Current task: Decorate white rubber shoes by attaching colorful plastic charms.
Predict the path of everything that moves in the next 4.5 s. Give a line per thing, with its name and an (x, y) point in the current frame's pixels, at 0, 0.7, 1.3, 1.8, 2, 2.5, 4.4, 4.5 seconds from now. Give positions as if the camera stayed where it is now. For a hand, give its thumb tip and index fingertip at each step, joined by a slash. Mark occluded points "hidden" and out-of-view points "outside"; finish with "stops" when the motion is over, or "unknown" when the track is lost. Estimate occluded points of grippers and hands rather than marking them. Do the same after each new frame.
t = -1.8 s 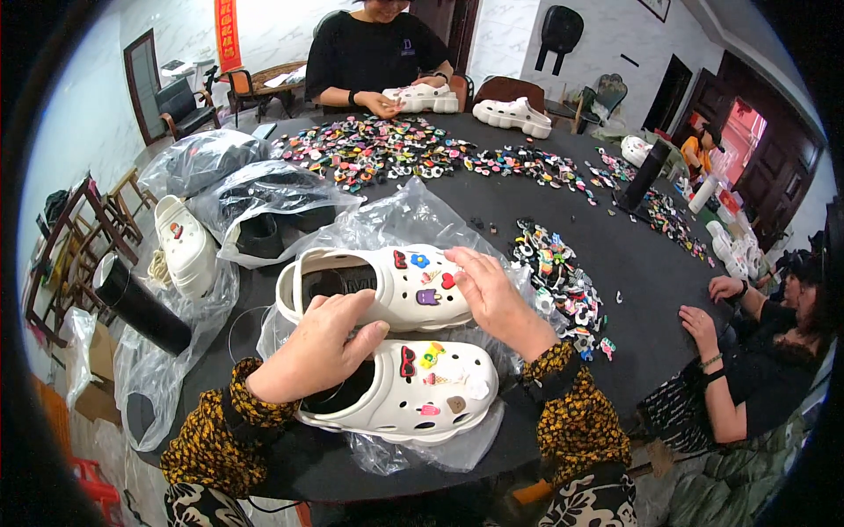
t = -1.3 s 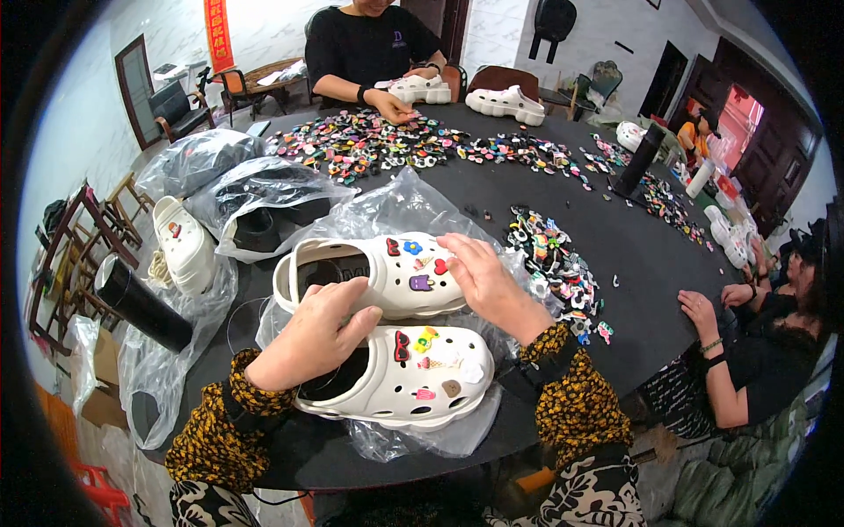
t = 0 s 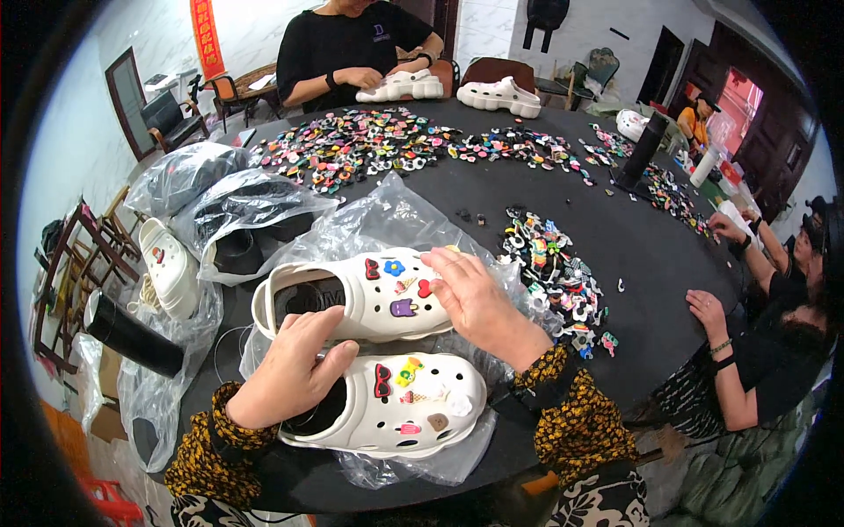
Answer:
left hand: (352, 352)/(341, 316) (353, 350)/(344, 315) (353, 352)/(343, 317) (351, 352)/(340, 316) (350, 355)/(340, 320) (325, 340)/(322, 306) unknown
right hand: (433, 286)/(429, 258) (435, 284)/(430, 256) (436, 283)/(428, 256) (434, 287)/(428, 258) (435, 286)/(429, 257) (420, 283)/(419, 256) (443, 272)/(435, 254) (443, 273)/(436, 255)

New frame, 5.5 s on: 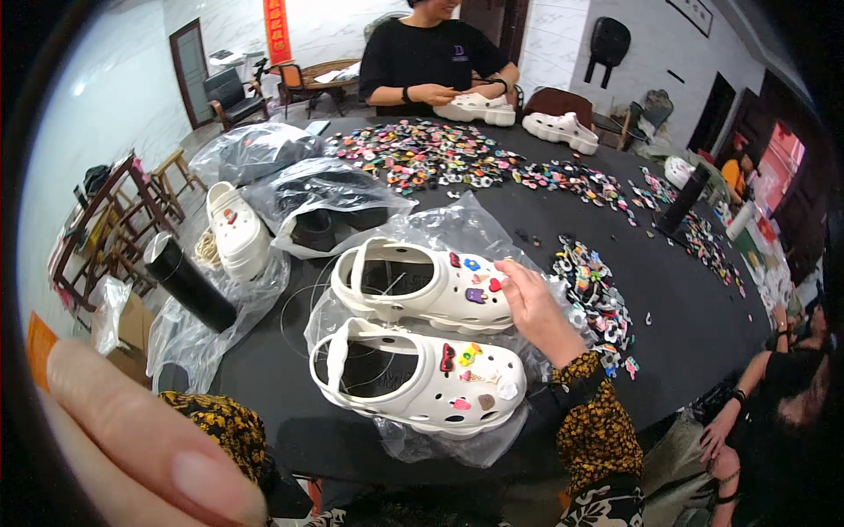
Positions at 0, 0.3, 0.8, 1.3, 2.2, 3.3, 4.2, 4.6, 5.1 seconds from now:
right hand: (505, 283)/(500, 266) (503, 284)/(499, 266) (498, 291)/(492, 270) (483, 284)/(483, 265) (486, 283)/(484, 266) (489, 285)/(487, 266) (500, 285)/(499, 265) stops

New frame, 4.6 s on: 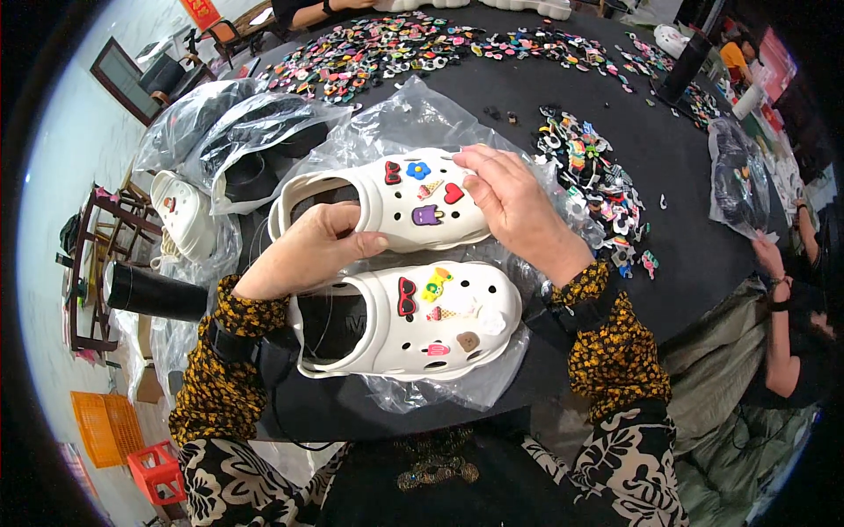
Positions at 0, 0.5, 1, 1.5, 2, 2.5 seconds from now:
left hand: (385, 242)/(395, 231) (377, 247)/(374, 241) (372, 239)/(380, 227) (374, 236)/(383, 226) (376, 238)/(381, 228) (367, 240)/(378, 230)

